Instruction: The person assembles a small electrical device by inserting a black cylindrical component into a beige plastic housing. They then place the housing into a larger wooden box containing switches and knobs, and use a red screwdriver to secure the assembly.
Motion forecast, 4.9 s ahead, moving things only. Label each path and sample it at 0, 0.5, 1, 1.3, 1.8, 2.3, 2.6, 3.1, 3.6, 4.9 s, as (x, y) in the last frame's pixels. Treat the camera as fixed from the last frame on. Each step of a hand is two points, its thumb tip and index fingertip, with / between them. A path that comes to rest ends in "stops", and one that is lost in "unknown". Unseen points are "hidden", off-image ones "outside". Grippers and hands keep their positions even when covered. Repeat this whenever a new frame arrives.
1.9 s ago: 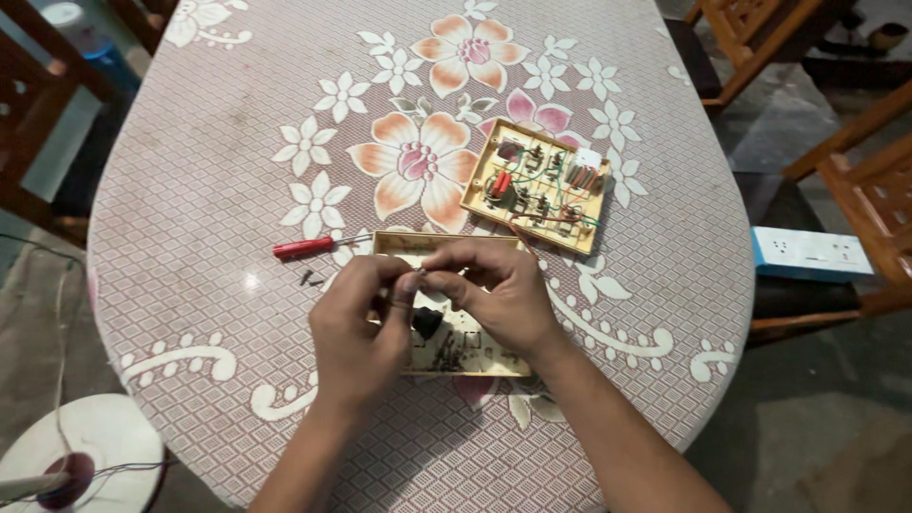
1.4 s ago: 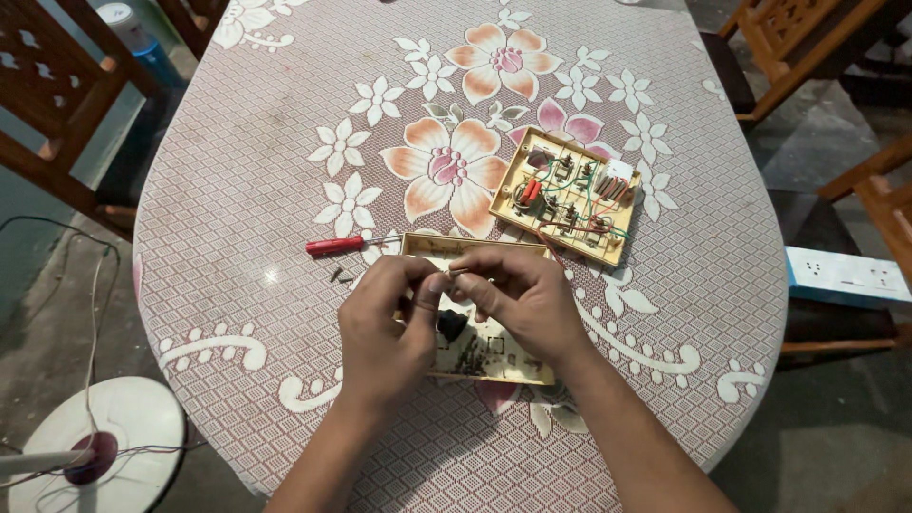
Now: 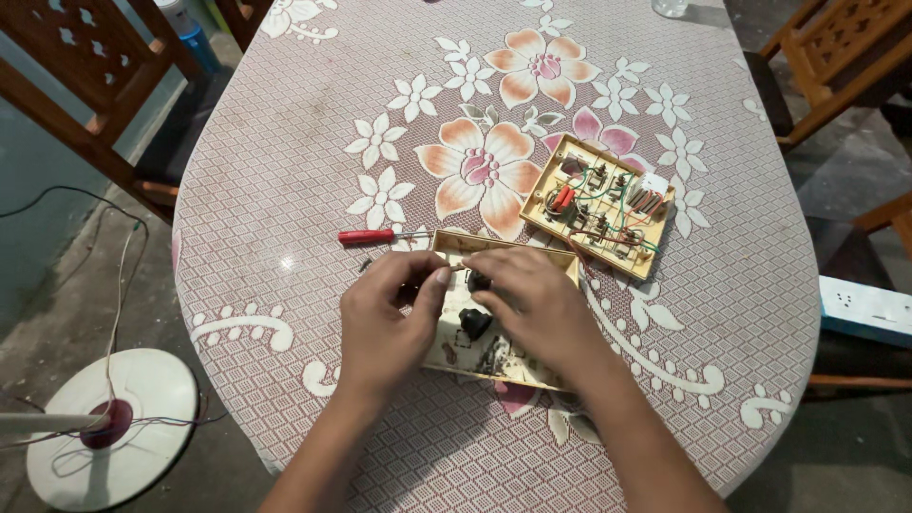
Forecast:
black cylindrical component: (477, 279) (482, 267) (495, 261) (498, 266) (492, 268) (493, 267) (498, 268) (511, 259) (535, 257) (534, 255)
small metal screw: (456, 268) (462, 277) (473, 272) hidden hidden hidden hidden hidden hidden (479, 267)
left hand: (445, 273)/(440, 266) (449, 286)/(449, 281) (465, 285)/(462, 274) (459, 291)/(457, 272) (472, 282)/(465, 265) (459, 278)/(466, 259) (466, 281)/(477, 261) (451, 277)/(462, 255) (439, 258)/(444, 237) (462, 280)/(464, 264)
right hand: (474, 298)/(470, 257) (487, 281)/(485, 239) (508, 272)/(490, 245) (500, 285)/(490, 250) (496, 286)/(486, 251) (497, 282)/(489, 252) (508, 277)/(486, 251) (518, 273)/(505, 241) (526, 278)/(534, 238) (516, 279)/(549, 224)

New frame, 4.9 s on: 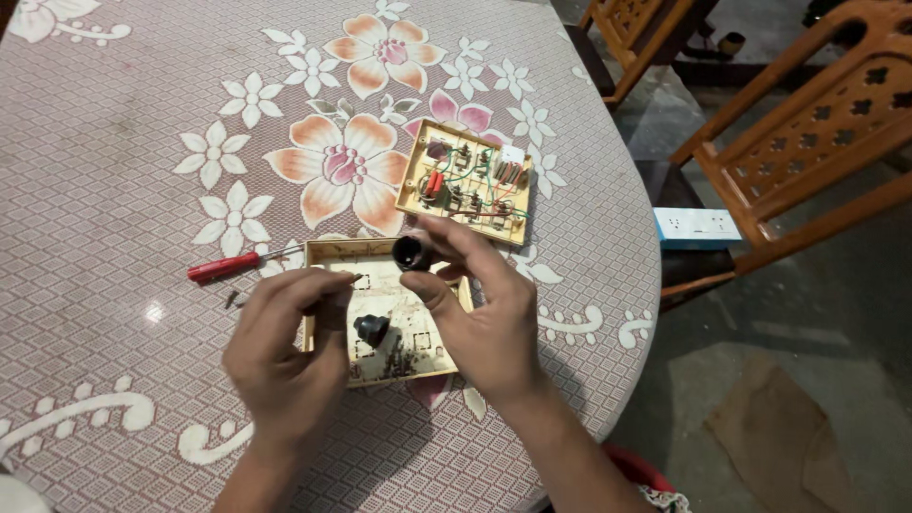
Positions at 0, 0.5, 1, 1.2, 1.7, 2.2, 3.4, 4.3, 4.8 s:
black cylindrical component: (412, 252) (331, 282) (331, 315) (355, 300) (381, 273) (374, 272) (375, 276) stops
left hand: (345, 294)/(342, 277) (331, 297)/(324, 267) (360, 300)/(330, 265) (336, 293)/(332, 264) (338, 285)/(331, 262) (338, 298)/(338, 279) (352, 278)/(351, 261) (356, 276)/(352, 274) (359, 281)/(353, 284)
right hand: (400, 281)/(420, 218) (333, 306)/(334, 250) (335, 344)/(336, 285) (359, 324)/(365, 282) (378, 293)/(383, 249) (374, 288)/(378, 246) (374, 296)/(380, 257) (382, 294)/(386, 260) (384, 296)/(388, 262)

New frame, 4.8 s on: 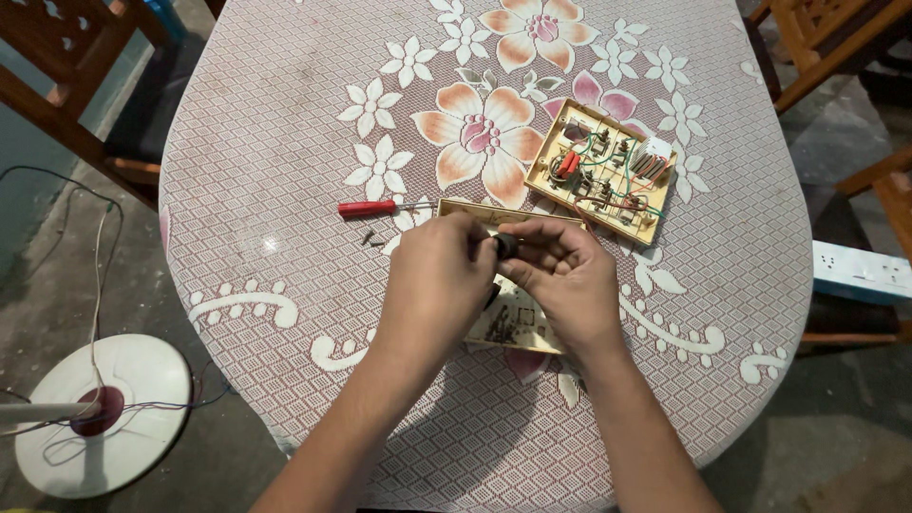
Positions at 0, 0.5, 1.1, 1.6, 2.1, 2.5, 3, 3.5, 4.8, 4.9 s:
black cylindrical component: (504, 245) (507, 248) (503, 242) (502, 248) (497, 249) (499, 250) (556, 217) (566, 213) (548, 216) (548, 216)
left hand: (491, 241)/(482, 244) (503, 245)/(480, 251) (484, 258)/(486, 227) (475, 262)/(486, 233) (473, 263)/(482, 236) (472, 265)/(485, 236) (486, 246)/(503, 218) (533, 240)/(542, 214) (524, 231)/(532, 197) (528, 226)/(526, 201)
right hand: (506, 262)/(515, 230) (499, 264)/(503, 228) (506, 260)/(511, 225) (497, 269)/(507, 240) (496, 270)/(501, 240) (495, 271)/(506, 243) (576, 222)/(566, 208) (593, 216)/(563, 214) (561, 225)/(555, 213) (563, 224)/(555, 214)

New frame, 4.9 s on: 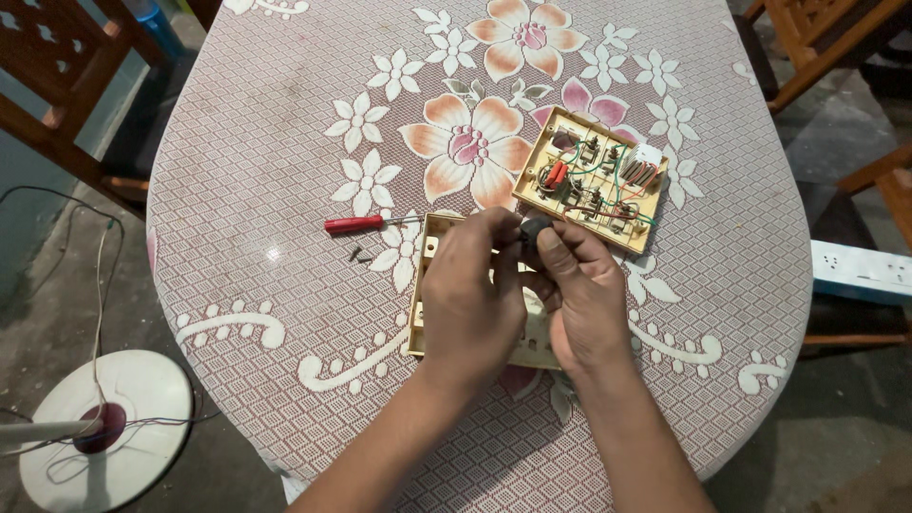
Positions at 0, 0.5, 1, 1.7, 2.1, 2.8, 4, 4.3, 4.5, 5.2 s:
black cylindrical component: (534, 231) (529, 236) (524, 238) (526, 239) (520, 241) stops
left hand: (511, 244)/(507, 219) (509, 254)/(503, 225) (498, 258)/(482, 203) (500, 260)/(493, 222) (500, 258)/(489, 227) (498, 254)/(484, 228) (499, 254)/(478, 232) (495, 256)/(477, 229) (496, 261)/(497, 243) (495, 257)/(484, 226)
right hand: (550, 239)/(542, 228) (546, 239)/(536, 229) (539, 245)/(532, 236) (540, 244)/(530, 233) (536, 246)/(527, 235) (538, 246)/(529, 236) (537, 248)/(528, 239) (532, 252)/(525, 240) (537, 249)/(527, 239) (530, 253)/(523, 242)

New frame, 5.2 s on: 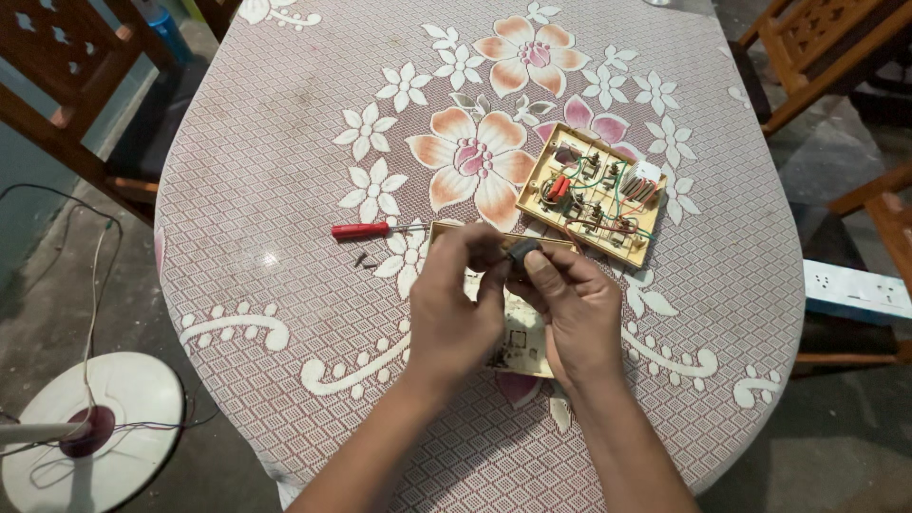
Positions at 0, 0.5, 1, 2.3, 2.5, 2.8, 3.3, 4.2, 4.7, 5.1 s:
left hand: (503, 266)/(493, 236) (504, 265)/(492, 237) (506, 260)/(490, 242) (506, 264)/(490, 242) (508, 267)/(487, 241) (510, 268)/(504, 247) (517, 265)/(509, 261) (514, 267)/(504, 263) (518, 270)/(510, 263) (517, 273)/(508, 254)

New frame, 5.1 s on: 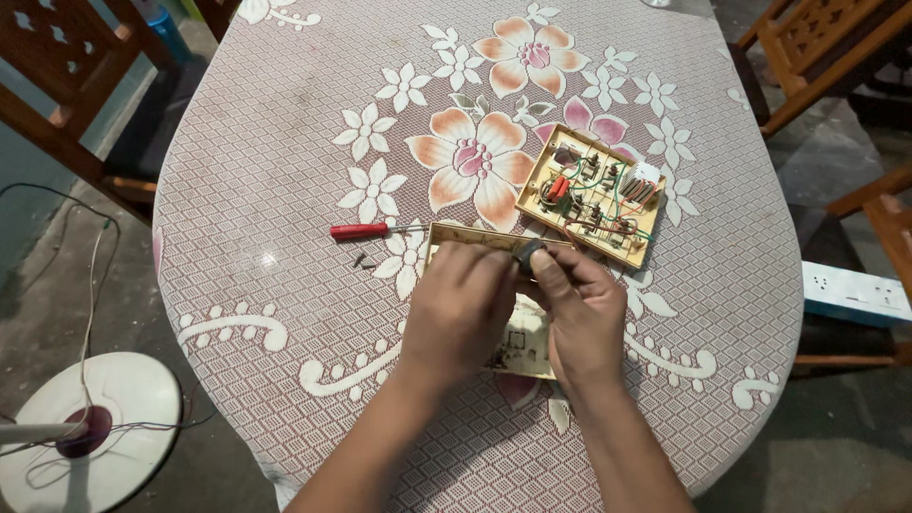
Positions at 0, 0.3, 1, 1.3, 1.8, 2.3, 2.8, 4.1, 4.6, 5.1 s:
left hand: (514, 272)/(506, 254) (513, 270)/(507, 264) (514, 269)/(505, 267) (510, 266)/(512, 273) (514, 270)/(511, 269) (513, 272)/(504, 264) (510, 264)/(514, 273) (510, 267)/(509, 267) stops

